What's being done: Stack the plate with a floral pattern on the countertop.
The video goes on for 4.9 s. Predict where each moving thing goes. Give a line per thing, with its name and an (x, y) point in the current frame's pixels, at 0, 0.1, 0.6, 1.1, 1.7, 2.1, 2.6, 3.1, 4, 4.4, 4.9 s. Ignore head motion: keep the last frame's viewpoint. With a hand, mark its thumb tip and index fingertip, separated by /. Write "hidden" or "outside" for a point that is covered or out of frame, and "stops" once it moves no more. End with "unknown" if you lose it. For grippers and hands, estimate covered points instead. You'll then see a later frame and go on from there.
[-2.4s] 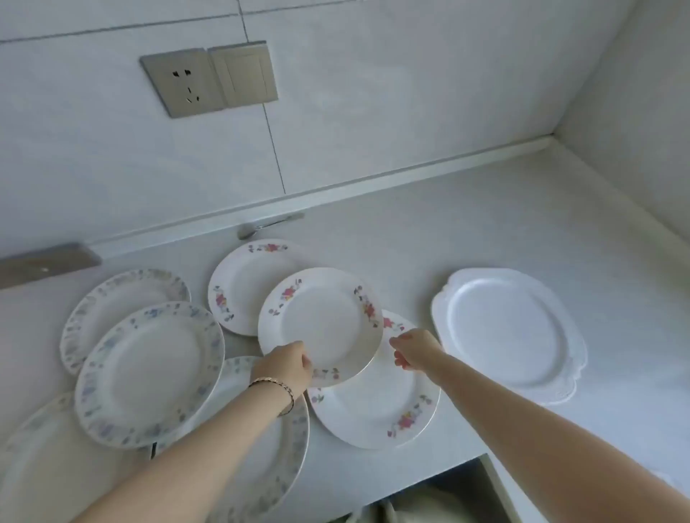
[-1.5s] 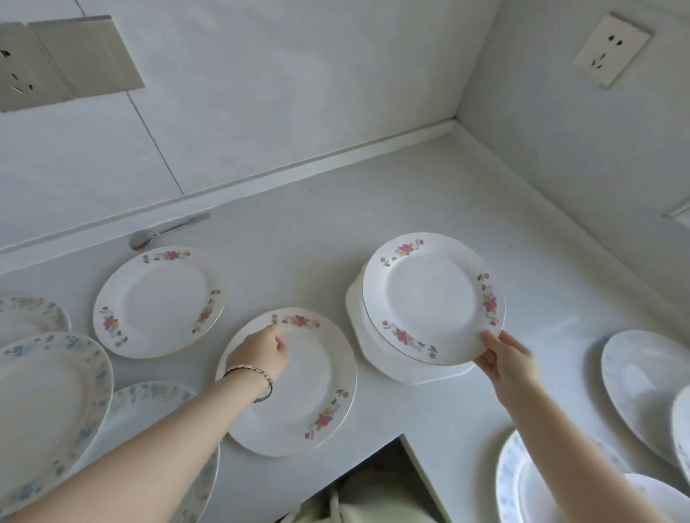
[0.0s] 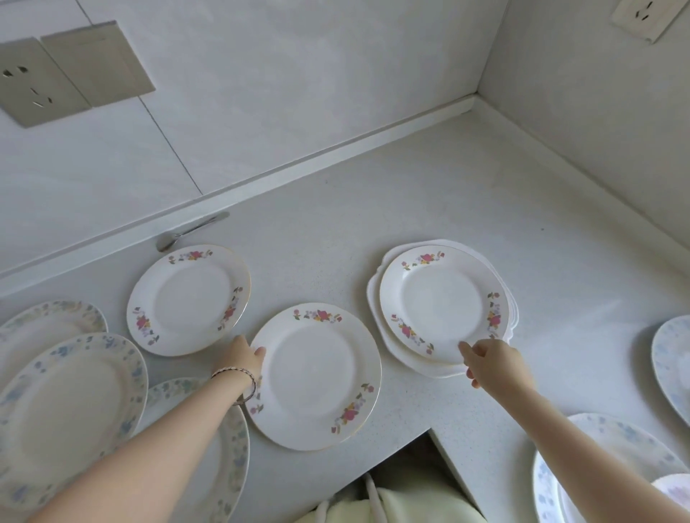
white plate with pink flowers: (313, 375) (313, 377) (318, 339) (431, 297) (433, 304) (436, 305) (451, 301) (451, 301) (451, 301) hidden hidden
plate with blue patterned rim: (63, 418) (63, 418) (63, 418) (63, 418) (63, 418) (63, 418) (63, 418) (95, 408) (341, 300) (454, 308) (452, 310)
left hand: (258, 347)/(243, 351) (260, 343)/(245, 355) (247, 300)/(253, 311) (377, 294)/(387, 302) (399, 305)/(381, 312) (393, 301)/(374, 311) (218, 339)/(217, 350) (31, 462)/(27, 477) (219, 355)/(214, 366) (304, 321)/(308, 329) (293, 326)/(295, 333)
right hand: (464, 345)/(468, 371) (466, 350)/(466, 372) (524, 356)/(517, 363) (544, 367)/(538, 372) (531, 368)/(526, 371) (524, 368)/(521, 373) (338, 341)/(337, 350) (122, 412)/(142, 402) (394, 306)/(391, 301) (508, 332)/(505, 325) (502, 338)/(510, 333)

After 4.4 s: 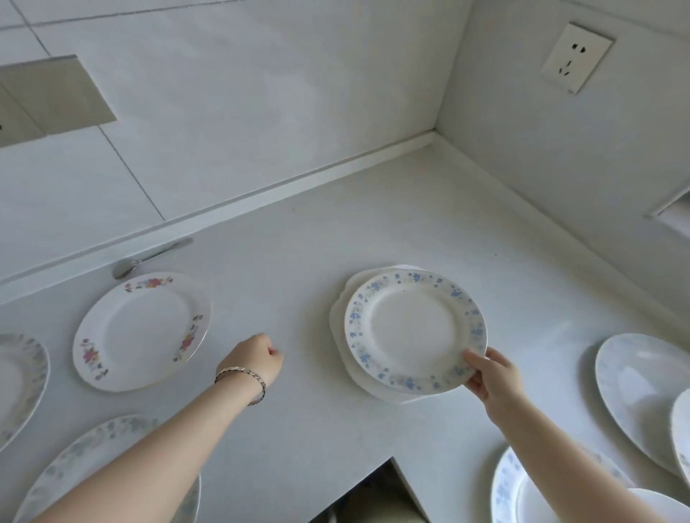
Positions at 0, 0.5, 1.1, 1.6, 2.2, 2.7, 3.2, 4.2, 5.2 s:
plate with blue and beige rim: (113, 491) (113, 491) (113, 491) outside (183, 463) (370, 327) (406, 319) stops
left hand: (265, 349)/(269, 357) (253, 354)/(255, 361) (202, 392)/(205, 398) (93, 448)/(67, 458) (146, 378)/(119, 405) (305, 312)/(310, 338) (359, 316)/(346, 328) (307, 340)/(293, 351) (46, 435)/(38, 451)
right hand: (464, 354)/(461, 347) (459, 360)/(468, 355) (393, 346)/(399, 326) (279, 402)/(280, 400) (360, 379)/(353, 372) (461, 373)/(452, 366) (477, 364)/(468, 361) (388, 351)/(382, 346) (186, 354)/(186, 350)

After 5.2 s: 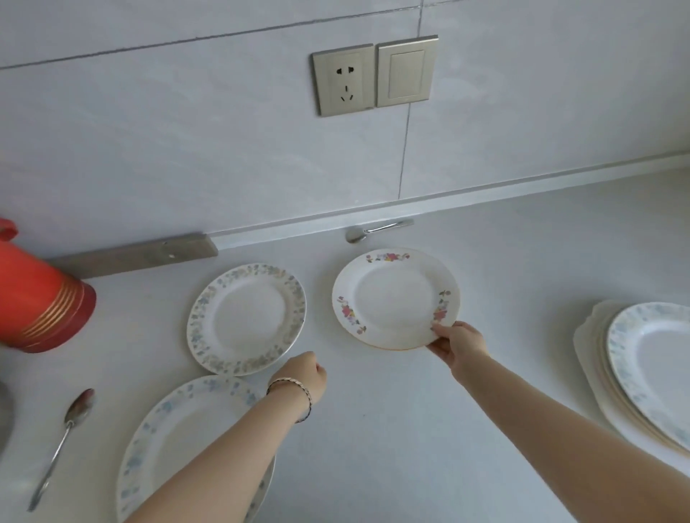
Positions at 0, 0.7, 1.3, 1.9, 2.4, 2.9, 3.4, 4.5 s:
white plate with pink flowers: (396, 299) outside (673, 381) (687, 381) (687, 381) (687, 381) (687, 381) hidden
plate with blue and beige rim: (246, 319) (246, 319) (246, 319) (246, 319) (246, 319) (254, 320) (279, 305) outside
left hand: (314, 362)/(311, 374) (527, 376)/(534, 390) (528, 377)/(537, 390) (504, 386)/(513, 399) (339, 384)/(346, 395) (213, 344)/(203, 354) (236, 329)/(243, 337) (647, 378)/(675, 385)
right hand: (430, 332)/(436, 329) outside outside outside (450, 377)/(442, 369) (352, 363)/(353, 359) (411, 365)/(407, 364) outside

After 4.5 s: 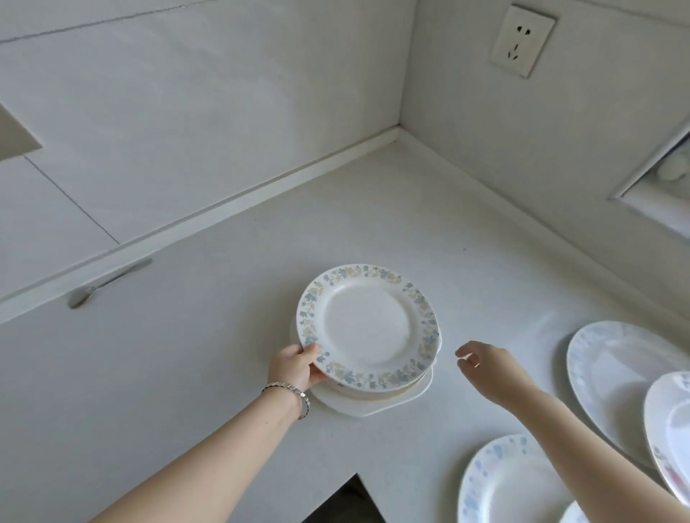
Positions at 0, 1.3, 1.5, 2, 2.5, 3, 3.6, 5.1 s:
plate with blue patterned rim: outside outside outside outside outside outside (344, 340) (360, 327)
left hand: (316, 349)/(322, 350) (281, 362)/(286, 355) (182, 402)/(185, 412) outside outside outside (268, 325)/(262, 352) (363, 338)/(365, 316)
right hand: (463, 357)/(454, 352) (381, 340)/(373, 333) (270, 369)/(265, 365) outside (1, 511)/(14, 507) (168, 442)/(164, 445) (457, 398)/(445, 394) (490, 469)/(478, 462)

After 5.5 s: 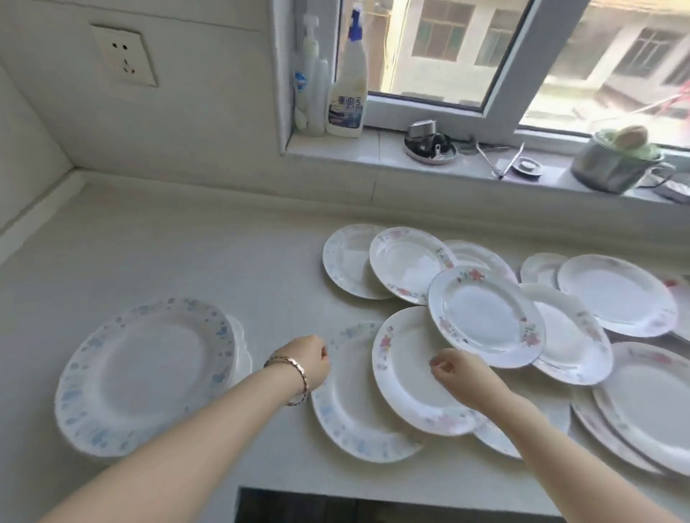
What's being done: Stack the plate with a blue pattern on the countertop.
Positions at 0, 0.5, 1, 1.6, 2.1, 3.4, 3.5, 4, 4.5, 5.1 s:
white plate with orange flowers: (486, 316) (490, 317) (460, 296) (205, 350) (162, 364) (147, 372) stops
white plate with pink flowers: (433, 371) (433, 371) (433, 371) (433, 371) (433, 371) (436, 371) (437, 371) (441, 367) (242, 350) (167, 371)
left hand: (320, 353)/(323, 361) (392, 340)/(398, 353) (325, 345)/(338, 348) (55, 454)/(74, 456) (16, 480)/(28, 476) (298, 390)/(303, 403) (299, 390)/(303, 404) (276, 397)/(286, 406) (150, 478)/(160, 488) (103, 507)/(110, 510)
right hand: (436, 366)/(428, 365) (516, 349)/(511, 352) (496, 324)/(492, 316) (258, 347)/(258, 345) (220, 365)/(232, 359) (442, 350)/(462, 327) (447, 353)/(466, 332) (450, 324)/(463, 332) (290, 310)/(295, 320) (221, 347)/(244, 343)

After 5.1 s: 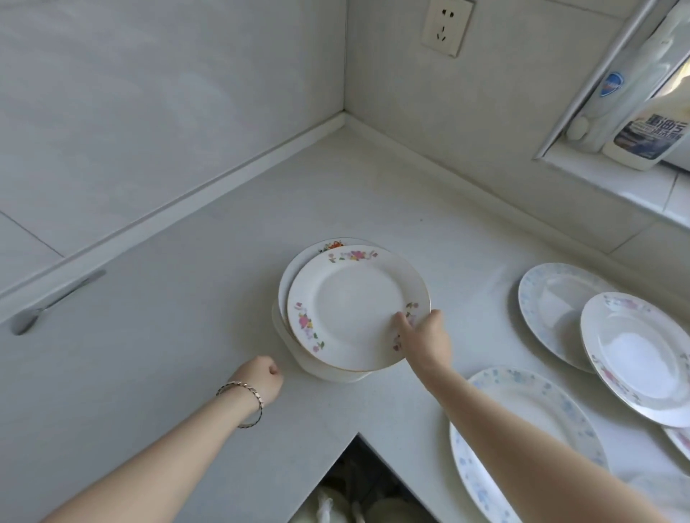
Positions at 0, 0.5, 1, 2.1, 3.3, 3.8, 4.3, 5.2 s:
white plate with pink flowers: (359, 307) (345, 299) (345, 299) (345, 299) hidden hidden hidden hidden
plate with blue patterned rim: (528, 451) (528, 451) (528, 451) (404, 299) (344, 297) stops
deep plate with pink floral rim: (640, 358) (640, 358) (640, 358) (640, 358) (640, 358) (640, 358) (640, 358) (618, 349)
left hand: (274, 372)/(279, 378) (287, 379)/(292, 388) (434, 400)/(438, 415) (326, 306)/(331, 320) (305, 306)/(272, 293) (302, 300)/(267, 284) (505, 343)/(499, 345) (432, 368)/(439, 378)
right hand: (401, 313)/(418, 321) (407, 310)/(419, 342) (623, 447)/(613, 447) (510, 385)/(502, 378) (471, 374)/(462, 371) (473, 385)/(465, 382) (567, 408)/(556, 405) (638, 403)/(639, 392)

